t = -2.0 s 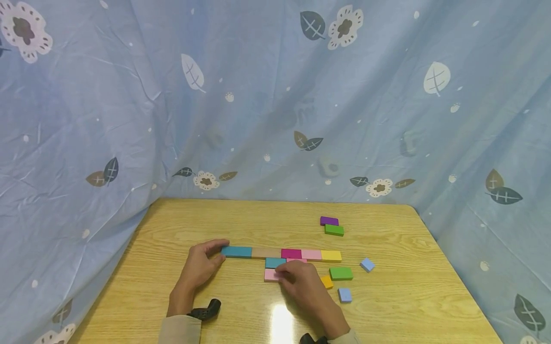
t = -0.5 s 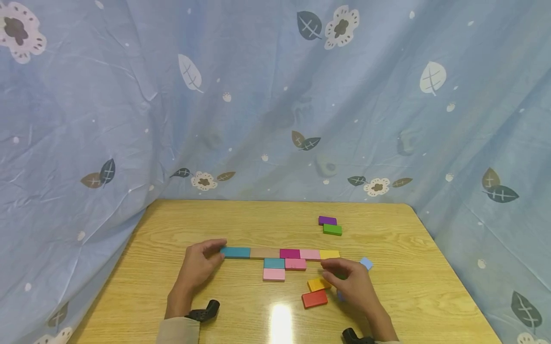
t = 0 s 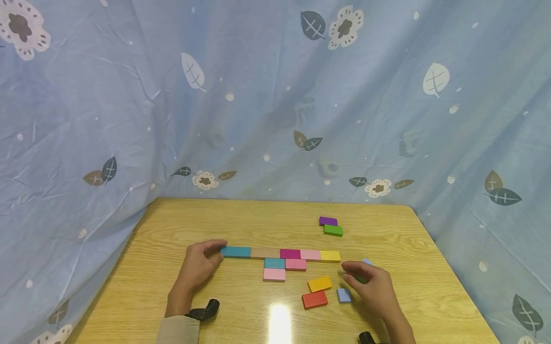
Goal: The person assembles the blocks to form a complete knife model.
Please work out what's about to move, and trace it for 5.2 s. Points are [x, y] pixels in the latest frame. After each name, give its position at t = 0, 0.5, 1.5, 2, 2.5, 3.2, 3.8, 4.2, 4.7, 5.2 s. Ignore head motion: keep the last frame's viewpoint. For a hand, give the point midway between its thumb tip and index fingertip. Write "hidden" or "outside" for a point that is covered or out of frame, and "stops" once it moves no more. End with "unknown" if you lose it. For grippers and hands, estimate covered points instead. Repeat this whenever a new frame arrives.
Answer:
orange rectangular block: [319, 284] [320, 283] [284, 275] [274, 292] [273, 290] stops
right hand: [344, 274] [327, 282] [294, 280] [281, 296] [276, 295] [276, 289] [275, 290] [279, 289] [316, 285] [324, 291]

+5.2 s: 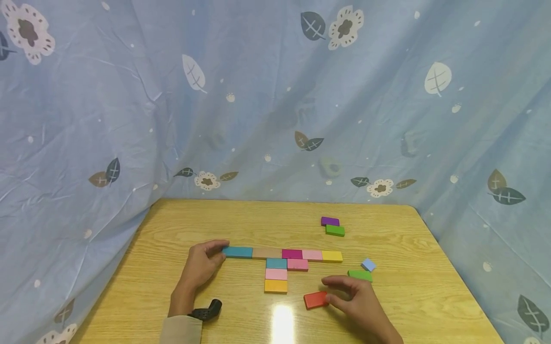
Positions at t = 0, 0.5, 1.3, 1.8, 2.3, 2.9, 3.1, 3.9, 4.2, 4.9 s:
red rectangular block: [316, 300] [317, 299] [304, 276] [301, 276] stops
right hand: [326, 291] [322, 298] [311, 277] [308, 278] [307, 278] [302, 280] [301, 280] [350, 270] [371, 275] [379, 280]

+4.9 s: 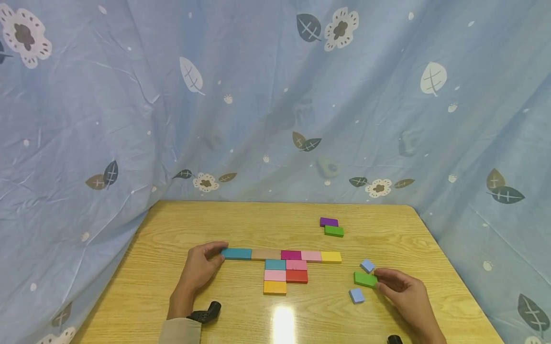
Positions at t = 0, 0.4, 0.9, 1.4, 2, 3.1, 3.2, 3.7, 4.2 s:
green rectangular block: [365, 279] [365, 278] [351, 275] [310, 281] [299, 287] stops
left hand: [226, 253] [226, 253] [226, 253] [226, 253] [226, 253] [226, 252] [226, 252] [260, 259] [289, 289]
right hand: [378, 280] [376, 280] [364, 276] [321, 283] [307, 288] [303, 291] [303, 291] [314, 272] [350, 234]

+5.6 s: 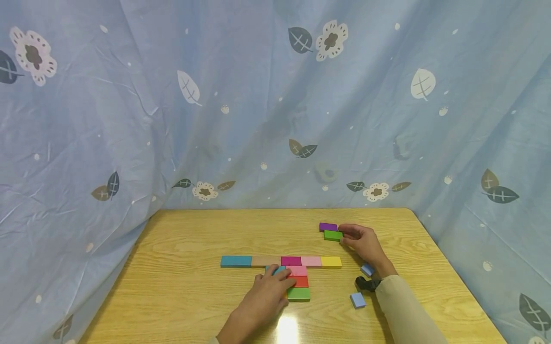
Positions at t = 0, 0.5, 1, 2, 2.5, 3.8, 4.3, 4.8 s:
green rectangular block: [333, 235] [333, 235] [342, 238] [348, 264] [322, 270] [317, 272] stops
right hand: [342, 234] [343, 235] [352, 237] [360, 266] [332, 268] [324, 272] [324, 267] [344, 226]

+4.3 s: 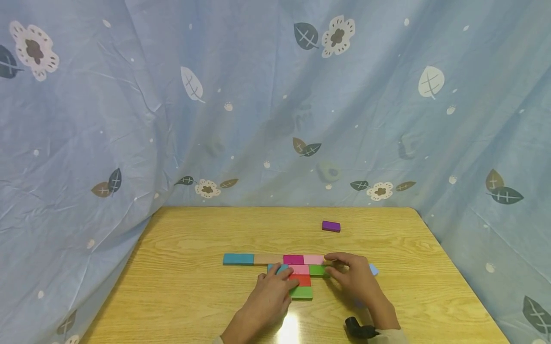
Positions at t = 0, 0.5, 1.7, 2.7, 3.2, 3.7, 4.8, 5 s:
purple rectangular block: [331, 226] [331, 226] [331, 227] [346, 259] [336, 277] [323, 280] stops
right hand: [327, 266] [348, 226] [339, 227] [356, 260] [346, 279] [332, 282] stops

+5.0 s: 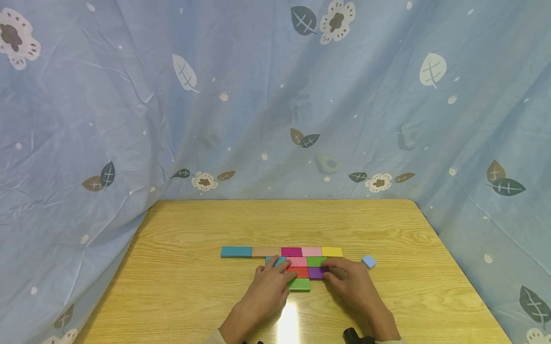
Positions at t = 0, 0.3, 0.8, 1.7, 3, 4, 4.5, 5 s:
light blue square block: [368, 262] [368, 262] [368, 262] [370, 262] [336, 260] stops
right hand: [326, 272] [346, 263] [377, 260] [375, 263] [339, 261] [336, 263] [335, 263] [352, 263]

